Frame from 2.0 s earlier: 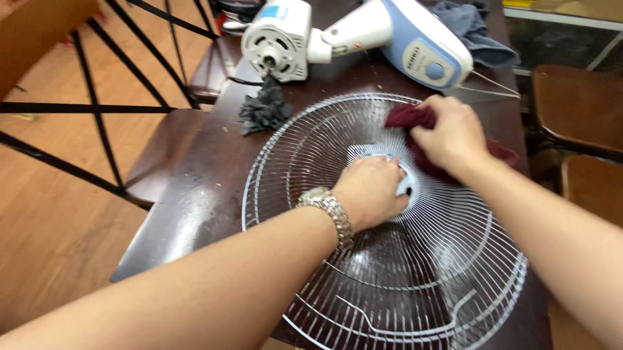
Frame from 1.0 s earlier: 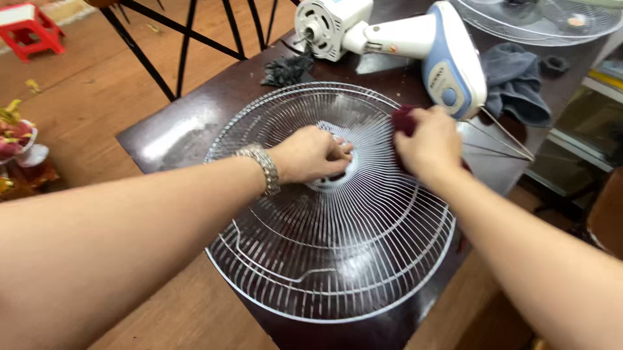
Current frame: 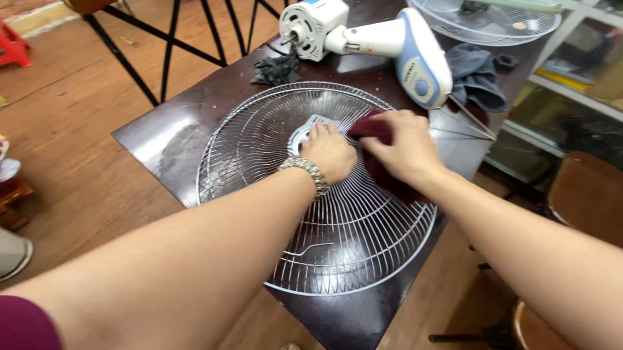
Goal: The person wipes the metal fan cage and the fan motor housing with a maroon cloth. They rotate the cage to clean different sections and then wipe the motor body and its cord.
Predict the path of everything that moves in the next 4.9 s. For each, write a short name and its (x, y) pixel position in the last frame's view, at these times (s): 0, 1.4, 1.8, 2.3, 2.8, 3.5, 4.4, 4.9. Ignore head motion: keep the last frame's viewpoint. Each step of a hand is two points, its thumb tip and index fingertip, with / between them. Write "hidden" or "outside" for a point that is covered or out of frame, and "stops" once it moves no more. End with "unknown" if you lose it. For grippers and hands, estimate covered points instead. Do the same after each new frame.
white wire fan cage with slotted hub: (317, 183) (320, 178) (320, 178) (331, 174) (322, 171) (318, 170) (304, 173) (305, 176)
maroon cloth: (385, 156) (484, 86) (370, 132) (401, 49) (324, 91) (363, 91) (369, 91) (327, 110)
left hand: (348, 153)/(328, 130) (435, 105)/(432, 111) (360, 96)/(373, 103) (339, 126)/(320, 137) (351, 152)/(324, 117) (364, 137)/(322, 111) (364, 139)/(310, 100) (365, 148)/(293, 117)
right hand: (368, 145)/(370, 127) (518, 28)/(484, 28) (438, 51)/(416, 39) (384, 60)/(386, 15) (330, 100)/(327, 82) (342, 70)/(341, 72) (361, 80)/(362, 77) (337, 120)/(331, 100)

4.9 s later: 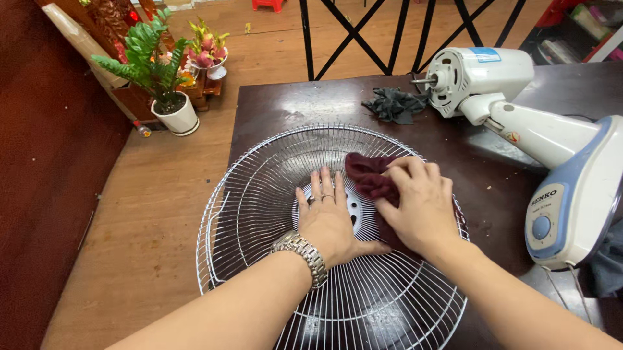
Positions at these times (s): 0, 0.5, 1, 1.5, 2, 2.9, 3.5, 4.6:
white wire fan cage with slotted hub: (333, 233) (336, 236) (332, 238) (350, 236) (362, 238) (346, 241) (336, 243) (361, 231)
maroon cloth: (378, 185) (412, 177) (468, 216) (366, 199) (450, 160) (434, 180) (417, 193) (341, 171)
left hand: (391, 255)/(335, 173) (390, 252)/(337, 186) (381, 267)/(337, 235) (392, 265)/(369, 235) (397, 277)/(357, 233) unknown
right hand: (382, 202)/(391, 176) (418, 164)/(432, 148) (463, 188)/(471, 185) (368, 220)/(357, 192) (448, 158)/(454, 136) (433, 166)/(439, 152) (420, 173)/(425, 159) (352, 175)/(341, 151)

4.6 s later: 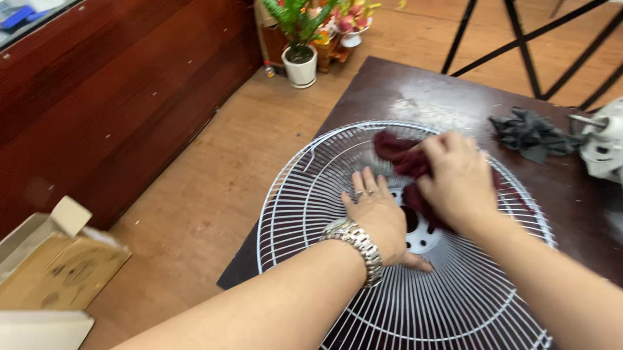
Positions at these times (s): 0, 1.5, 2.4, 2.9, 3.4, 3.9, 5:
white wire fan cage with slotted hub: (404, 238) (396, 237) (398, 236) (402, 242) (395, 238) (406, 238) (416, 243)
maroon cloth: (414, 170) (448, 157) (376, 129) (404, 145) (394, 144) (423, 155) (346, 152)
left hand: (428, 277)/(377, 174) (402, 225)/(335, 149) (393, 241)/(323, 155) (386, 208)/(333, 136) (383, 210)/(331, 136) (388, 211)/(335, 140) (341, 130)/(339, 132)
right hand: (422, 179)/(424, 151) (445, 146)/(436, 129) (374, 123)/(376, 104) (385, 133)/(387, 120) (372, 128)/(370, 104) (417, 145)/(417, 127) (333, 166)/(340, 140)

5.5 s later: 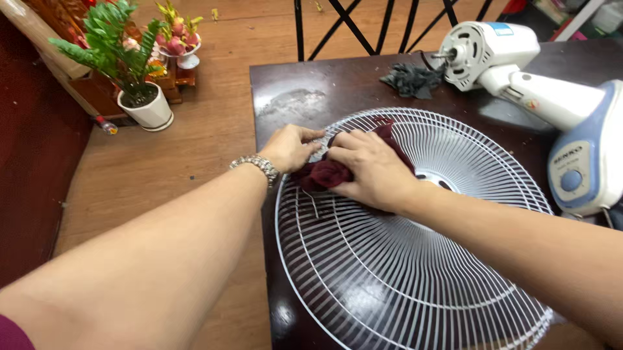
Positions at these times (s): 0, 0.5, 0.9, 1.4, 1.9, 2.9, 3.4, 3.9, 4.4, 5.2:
white wire fan cage with slotted hub: (417, 224) (417, 224) (394, 248) (384, 239) (392, 240) (359, 223) (371, 229) (360, 203) (364, 190) (365, 185)
maroon cloth: (341, 167) (351, 184) (351, 213) (321, 245) (313, 251) (320, 238) (255, 243) (261, 243) (280, 195) (275, 167)
left hand: (319, 147)/(322, 133) (318, 147)/(319, 135) (313, 153)/(350, 142) (339, 174)/(367, 170) (337, 176)/(368, 174) (367, 193)/(386, 202) (353, 220)/(398, 208) (343, 200)/(378, 196) (329, 192)/(358, 196) (343, 180)/(359, 188)
right hand: (334, 189)/(332, 162) (358, 203)/(345, 173) (343, 218)/(344, 183) (313, 273)/(315, 231) (299, 271)/(298, 230) (312, 220)/(334, 213) (243, 241)/(263, 222) (267, 251)/(284, 256) (282, 197)/(292, 209) (275, 162)/(282, 183)

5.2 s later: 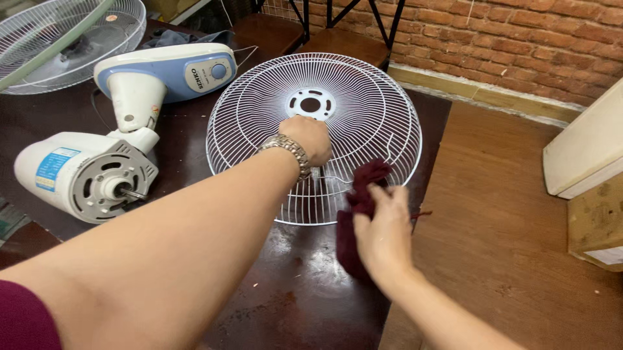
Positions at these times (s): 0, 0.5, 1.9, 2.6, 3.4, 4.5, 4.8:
white wire fan cage with slotted hub: (313, 128) (311, 130) (305, 132) (312, 132) (328, 127) (318, 105) (312, 104)
maroon cloth: (362, 216) (323, 228) (340, 212) (296, 250) (284, 157) (206, 172) (247, 132)
left hand: (322, 147)/(313, 141) (299, 152)/(301, 139) (296, 127)/(287, 138) (297, 121)/(291, 142) (224, 148)/(211, 144) (210, 172)/(178, 207) (293, 133)/(229, 172)
right hand: (360, 217)/(371, 189) (320, 248)/(296, 222) (339, 206)/(333, 180) (297, 257)/(279, 243) (279, 148)/(273, 132) (190, 177)/(176, 169) (231, 134)/(204, 134)

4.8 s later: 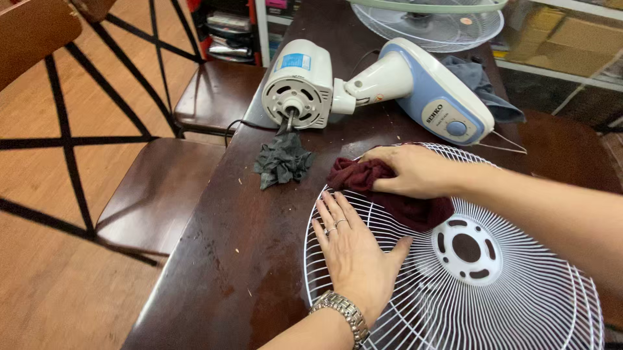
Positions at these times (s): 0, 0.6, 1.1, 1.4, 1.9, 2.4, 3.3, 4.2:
white wire fan cage with slotted hub: (458, 255) (484, 259) (487, 255) (481, 264) (473, 271) (474, 266) (475, 284) (477, 314)
maroon cloth: (387, 191) (371, 156) (417, 178) (480, 153) (453, 186) (465, 170) (562, 204) (614, 312)
left hand: (408, 243)/(332, 193) (423, 227)/(369, 182) (427, 196)/(393, 157) (437, 205)/(407, 164) (454, 209)/(430, 169) (460, 204)/(435, 162) (534, 232)/(509, 188) (539, 290)/(497, 243)
right hand: (375, 176)/(366, 153) (347, 150)/(350, 142) (397, 173)/(393, 145) (475, 141)/(471, 117) (451, 163)/(448, 142) (453, 158)/(446, 146) (562, 181)/(548, 176) (617, 286)/(587, 280)

